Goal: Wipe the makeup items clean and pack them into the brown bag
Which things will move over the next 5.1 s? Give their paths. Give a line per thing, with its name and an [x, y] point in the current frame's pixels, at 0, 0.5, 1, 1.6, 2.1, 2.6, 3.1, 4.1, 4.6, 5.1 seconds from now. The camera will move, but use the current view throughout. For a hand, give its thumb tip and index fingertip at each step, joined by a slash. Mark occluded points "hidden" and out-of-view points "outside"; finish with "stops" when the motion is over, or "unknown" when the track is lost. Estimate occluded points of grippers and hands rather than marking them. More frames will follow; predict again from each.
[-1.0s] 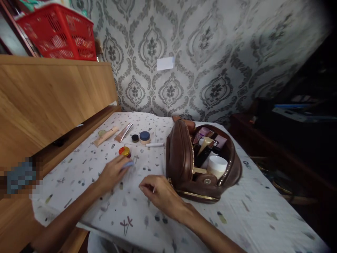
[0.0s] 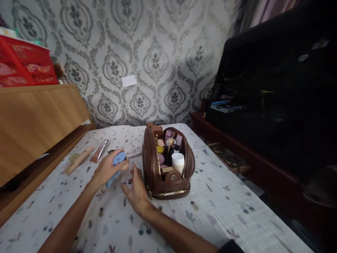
light blue wiping cloth: [118, 162] [125, 179] [116, 185] [118, 188] [114, 188] [117, 190] [113, 195] [112, 191] [113, 188] [114, 186]
beige jar with dark blue lid: [122, 164] [126, 183] [122, 183] [124, 187] [127, 182] [126, 179] [124, 181] [122, 180] [126, 178] [126, 175]
left hand: [126, 159]/[124, 151] [128, 172]/[131, 169] [124, 166]/[125, 166] [124, 168]/[127, 174] [121, 165]/[123, 173] [116, 165]/[124, 173] [123, 179]/[129, 169] [122, 174]/[123, 170] [122, 173]/[122, 171] [121, 171]/[121, 170]
right hand: [123, 186]/[129, 164] [120, 193]/[122, 177] [121, 192]/[123, 178] [123, 199]/[126, 176] [119, 185]/[127, 172] [124, 180]/[125, 175] [116, 189]/[122, 179] unknown

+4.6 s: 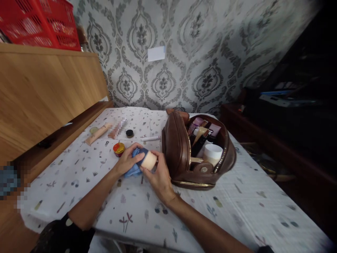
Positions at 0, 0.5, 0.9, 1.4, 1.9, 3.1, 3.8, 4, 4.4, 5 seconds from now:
light blue wiping cloth: [134, 166] [134, 164] [133, 164] [133, 164] [135, 166] [131, 169] [130, 167] [133, 167] [130, 161] [161, 128]
beige jar with dark blue lid: [147, 159] [147, 157] [147, 156] [147, 158] [146, 160] [142, 158] [145, 158] [146, 160] [142, 163] [213, 112]
left hand: [145, 154]/[143, 151] [143, 151]/[141, 150] [142, 151]/[142, 148] [143, 153]/[144, 148] [145, 154]/[147, 149] [144, 156]/[147, 148] [143, 153]/[144, 151] [144, 153]/[146, 153] [139, 152]/[140, 150] [179, 111]/[177, 115]
right hand: [142, 166]/[150, 153] [144, 160]/[148, 153] [145, 160]/[148, 154] [147, 158]/[146, 156] [150, 154]/[144, 158] [145, 154]/[143, 153] [141, 162]/[146, 155] [144, 159]/[146, 157] [136, 167]/[145, 160] [202, 118]/[210, 103]

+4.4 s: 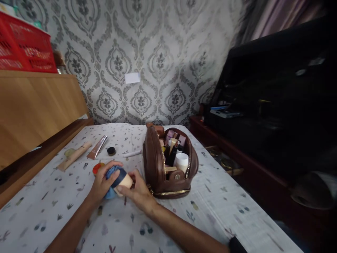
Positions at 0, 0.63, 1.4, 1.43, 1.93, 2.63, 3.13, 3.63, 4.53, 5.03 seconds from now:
light blue wiping cloth: [111, 181] [137, 144] [143, 128] [143, 129] [141, 128] [145, 142] [122, 165] [116, 175] [98, 200] [121, 190]
beige jar with dark blue lid: [122, 181] [171, 130] [173, 127] [173, 128] [167, 132] [165, 134] [163, 139] stops
slim white cosmetic tube: [133, 153] [133, 153] [133, 153] [133, 153] [133, 153] [133, 153] [133, 153] [133, 153] [121, 188] [127, 188]
left hand: [119, 170]/[121, 167] [150, 129]/[150, 131] [154, 140]/[157, 141] [154, 141]/[156, 142] [152, 141]/[154, 143] [159, 133]/[159, 135] [129, 148]/[131, 147] [129, 155]/[129, 155] [94, 204]/[102, 193] [117, 192]/[119, 191]
right hand: [116, 187]/[126, 177] [164, 135]/[169, 122] [170, 132]/[172, 121] [170, 133]/[171, 120] [167, 137]/[164, 126] [165, 142]/[162, 134] [171, 133]/[167, 135] [125, 212]/[120, 209] [133, 186]/[123, 183] [128, 191]/[123, 189]

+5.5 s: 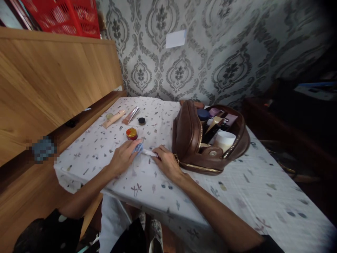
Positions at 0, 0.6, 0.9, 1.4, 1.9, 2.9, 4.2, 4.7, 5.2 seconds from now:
light blue wiping cloth: [138, 148] [143, 152] [142, 153] [141, 155] [141, 154] [141, 154] [134, 155] [146, 154] [141, 158]
slim white cosmetic tube: [149, 153] [150, 156] [150, 156] [148, 156] [146, 156] [146, 155] [146, 152] [155, 156] [155, 156]
left hand: [138, 150]/[142, 143] [144, 151]/[142, 154] [143, 155]/[147, 150] [146, 158]/[144, 155] [145, 157]/[144, 154] [149, 161]/[145, 141] [139, 146]/[139, 147] [148, 158]/[150, 149] [149, 151]/[148, 152]
right hand: [154, 157]/[151, 155] [152, 159]/[152, 160] [154, 159]/[153, 158] [152, 155]/[153, 156] [149, 155]/[153, 156] [146, 160]/[145, 158] [152, 153]/[152, 162] [152, 159]/[150, 154] [160, 151]/[157, 152]

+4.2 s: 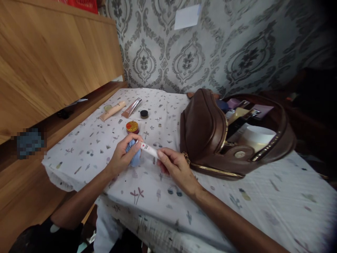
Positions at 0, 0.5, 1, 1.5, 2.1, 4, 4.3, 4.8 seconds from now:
light blue wiping cloth: [134, 153] [149, 152] [143, 156] [184, 135] [203, 137] [202, 136] [185, 135] [137, 117]
slim white cosmetic tube: [150, 150] [160, 154] [159, 155] [277, 168] outside hidden hidden hidden
left hand: [140, 142]/[141, 143] [152, 157]/[154, 146] [153, 149]/[152, 150] [184, 142]/[208, 137] [197, 139]/[227, 137] [202, 142]/[224, 135] [186, 140]/[208, 129] [140, 117]/[142, 114]
right hand: [157, 151]/[156, 161] [157, 158]/[154, 152] [169, 149]/[164, 149] [309, 178]/[298, 166] outside unknown

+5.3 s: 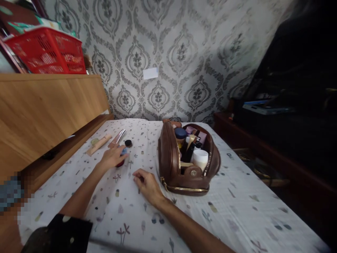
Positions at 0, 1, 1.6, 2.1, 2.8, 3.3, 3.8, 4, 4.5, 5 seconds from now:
light blue wiping cloth: [124, 151] [134, 162] [135, 167] [130, 163] [130, 161] [130, 161] [131, 160] [134, 163] [130, 162] [127, 161]
red jar with gold lid: [120, 162] [138, 170] [138, 174] [137, 171] [137, 170] [136, 169] [136, 169] [141, 168] [141, 162] [134, 169]
left hand: [126, 153]/[125, 149] [138, 166]/[134, 165] [134, 168]/[136, 171] [133, 162]/[133, 167] [134, 164]/[132, 160] [130, 159]/[133, 161] [130, 161]/[132, 163] [134, 167]/[136, 167] [129, 165]/[126, 168] [127, 160]/[127, 159]
right hand: [136, 179]/[132, 178] [133, 178]/[136, 163] [134, 179]/[136, 171] [133, 179]/[137, 164] [135, 170]/[139, 162] [135, 171]/[138, 166] [135, 170]/[138, 163] [139, 167]/[142, 164] [144, 159]/[140, 163] [130, 178]/[134, 162]

